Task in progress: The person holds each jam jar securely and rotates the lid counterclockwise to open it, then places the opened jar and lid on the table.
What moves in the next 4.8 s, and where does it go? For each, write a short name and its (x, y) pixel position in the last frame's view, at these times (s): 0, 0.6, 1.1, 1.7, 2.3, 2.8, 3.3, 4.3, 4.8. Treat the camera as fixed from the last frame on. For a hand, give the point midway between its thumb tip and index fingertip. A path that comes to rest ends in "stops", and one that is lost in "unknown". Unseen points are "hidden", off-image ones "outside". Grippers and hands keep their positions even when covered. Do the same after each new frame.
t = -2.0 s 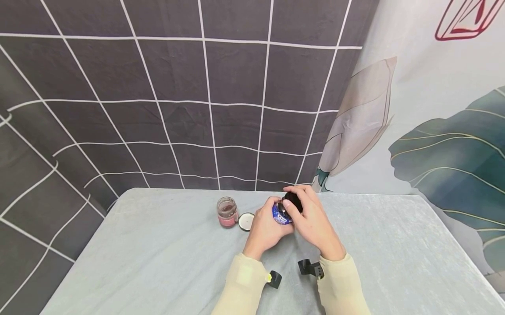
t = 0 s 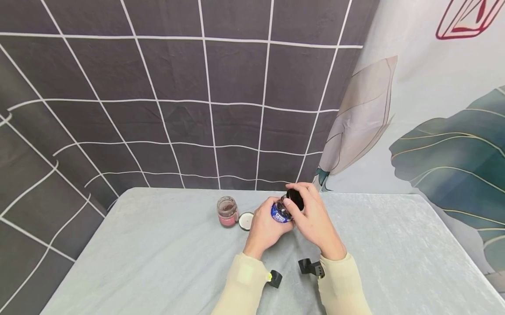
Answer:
black jar lid with white lining: (294, 200) (296, 199) (296, 197) (297, 196) (300, 195) (301, 194) (303, 194) stops
right hand: (289, 195) (289, 194) (291, 192) (292, 192) (297, 190) (297, 190) (300, 191) stops

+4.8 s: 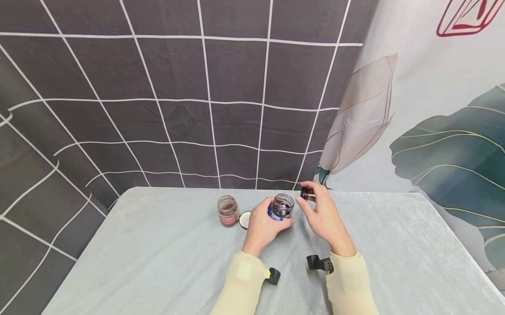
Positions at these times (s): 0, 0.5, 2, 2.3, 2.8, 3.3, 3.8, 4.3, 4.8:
black jar lid with white lining: (306, 194) (307, 196) (309, 200) (310, 200) (306, 203) (308, 207) (308, 209) stops
right hand: (303, 192) (304, 194) (309, 199) (311, 199) (309, 202) (310, 207) (310, 208) stops

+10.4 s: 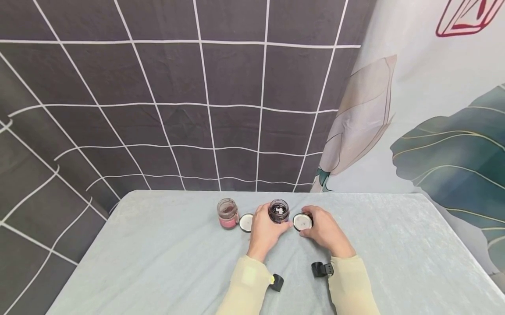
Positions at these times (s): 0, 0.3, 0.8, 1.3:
left hand: (287, 215) (286, 213) (285, 211) (280, 203)
right hand: (306, 223) (305, 223) (308, 216) (310, 208)

